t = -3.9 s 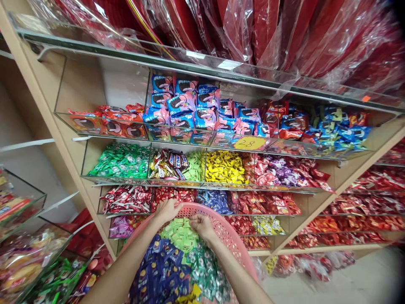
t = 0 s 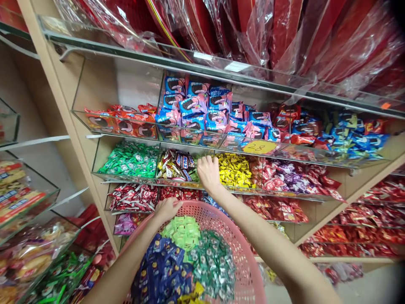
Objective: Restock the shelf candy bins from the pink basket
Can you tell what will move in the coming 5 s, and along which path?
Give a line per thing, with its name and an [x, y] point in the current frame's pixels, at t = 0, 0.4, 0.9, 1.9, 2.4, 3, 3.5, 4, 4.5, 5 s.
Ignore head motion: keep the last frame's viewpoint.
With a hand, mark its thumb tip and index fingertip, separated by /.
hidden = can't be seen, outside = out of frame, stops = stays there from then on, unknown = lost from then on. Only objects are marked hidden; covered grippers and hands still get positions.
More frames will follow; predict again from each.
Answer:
pink plastic basket of candies: [191, 261] [190, 262] [191, 264] [192, 260] [194, 258] [192, 253] [186, 245] [184, 244] [186, 251] [192, 260]
light green wrapped candy: hidden hidden hidden hidden hidden hidden hidden hidden [190, 179] [194, 207]
left hand: [183, 202]/[176, 207] [184, 202]/[178, 207] [184, 203]/[177, 208] [188, 203]/[182, 207] [192, 204]/[185, 208] [188, 204]/[183, 207] [179, 203]/[174, 208] [176, 203]/[172, 208] [179, 202]/[174, 207] [186, 205]/[180, 210]
right hand: [202, 166]/[201, 167] [195, 214]/[196, 218] [195, 218]/[195, 221] [194, 222]/[194, 220] [205, 215]/[203, 214] [202, 211]/[198, 205] [197, 159]/[196, 161] unknown

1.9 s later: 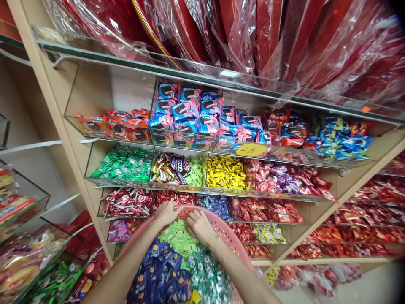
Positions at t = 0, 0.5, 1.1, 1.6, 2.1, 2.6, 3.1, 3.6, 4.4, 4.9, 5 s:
pink plastic basket of candies: [186, 265] [189, 263] [187, 258] [181, 249] [179, 249] [181, 255] [187, 265] stops
light green wrapped candy: hidden hidden hidden hidden hidden [183, 182] [188, 210] [188, 215] hidden hidden hidden
left hand: [183, 206]/[177, 211] [187, 207]/[181, 211] [183, 207]/[178, 211] [174, 206]/[169, 212] [171, 207]/[167, 212] [174, 206]/[170, 211] [181, 209]/[175, 214] [183, 209]/[178, 213] [186, 208]/[181, 212] stops
right hand: [189, 226]/[189, 224] [200, 218]/[198, 217] [196, 214]/[192, 209] [191, 162]/[190, 164] unknown

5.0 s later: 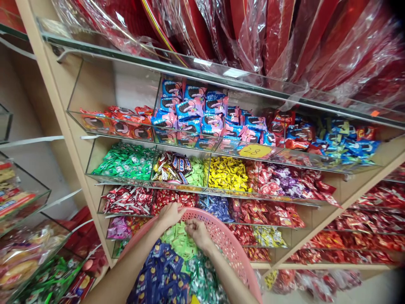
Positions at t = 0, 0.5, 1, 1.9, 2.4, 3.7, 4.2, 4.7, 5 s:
light green wrapped candy: hidden hidden hidden hidden hidden [187, 213] [183, 221] [180, 222] hidden
right hand: [185, 227]/[185, 226] [181, 226]/[182, 224] [191, 221]/[188, 222] [195, 174]/[193, 176] [201, 169]/[198, 171] [194, 212]/[193, 214] [186, 219]/[188, 221] [180, 219]/[183, 221] [186, 211]/[189, 222]

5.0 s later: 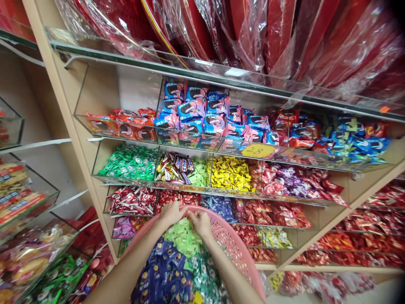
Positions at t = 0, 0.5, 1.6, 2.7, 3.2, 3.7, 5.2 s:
pink plastic basket of candies: [190, 265] [188, 260] [187, 257] [190, 274] [189, 275] [191, 273] [191, 266]
light green wrapped candy: hidden hidden hidden [193, 217] [185, 234] hidden hidden
right hand: [189, 211]/[192, 222] [199, 190]/[199, 198] [197, 165]/[196, 166] [197, 220]/[199, 222] [189, 233]/[191, 229] [190, 232]/[191, 232] [189, 221]/[195, 230]

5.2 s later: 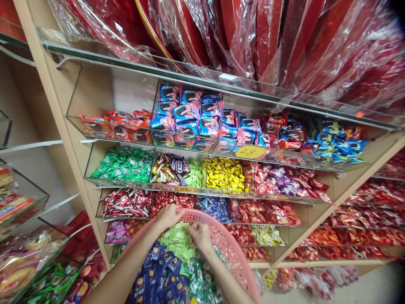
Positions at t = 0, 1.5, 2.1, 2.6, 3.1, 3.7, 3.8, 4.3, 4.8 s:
pink plastic basket of candies: [187, 268] [182, 269] [183, 274] [183, 275] [187, 275] stops
light green wrapped candy: hidden hidden [175, 213] [175, 231] [176, 238] hidden hidden hidden hidden
left hand: [184, 211]/[178, 215] [175, 210]/[170, 212] [171, 216]/[170, 217] [179, 209]/[170, 220] [187, 208]/[178, 219] [184, 209]/[176, 217] stops
right hand: [186, 222]/[192, 231] [196, 171]/[194, 173] [178, 220]/[178, 219] [179, 232]/[180, 236] [177, 240]/[181, 238] [174, 238]/[175, 235] [172, 242]/[173, 237] [168, 252]/[169, 238] [166, 241]/[165, 228]

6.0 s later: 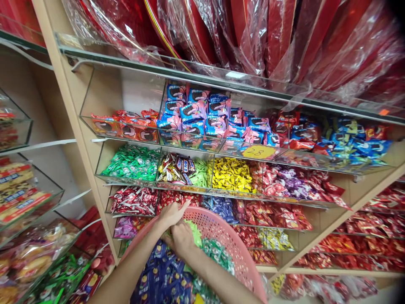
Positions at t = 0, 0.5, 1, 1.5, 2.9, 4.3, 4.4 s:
pink plastic basket of candies: [191, 265] [191, 264] [187, 259] [187, 258] [187, 266] [193, 266] [193, 265]
right hand: [167, 237]/[169, 225] [198, 179]/[195, 177] [200, 178]/[194, 178] [195, 174]/[191, 173] [195, 213]/[194, 213] [192, 235]/[192, 239] [191, 235]/[191, 239]

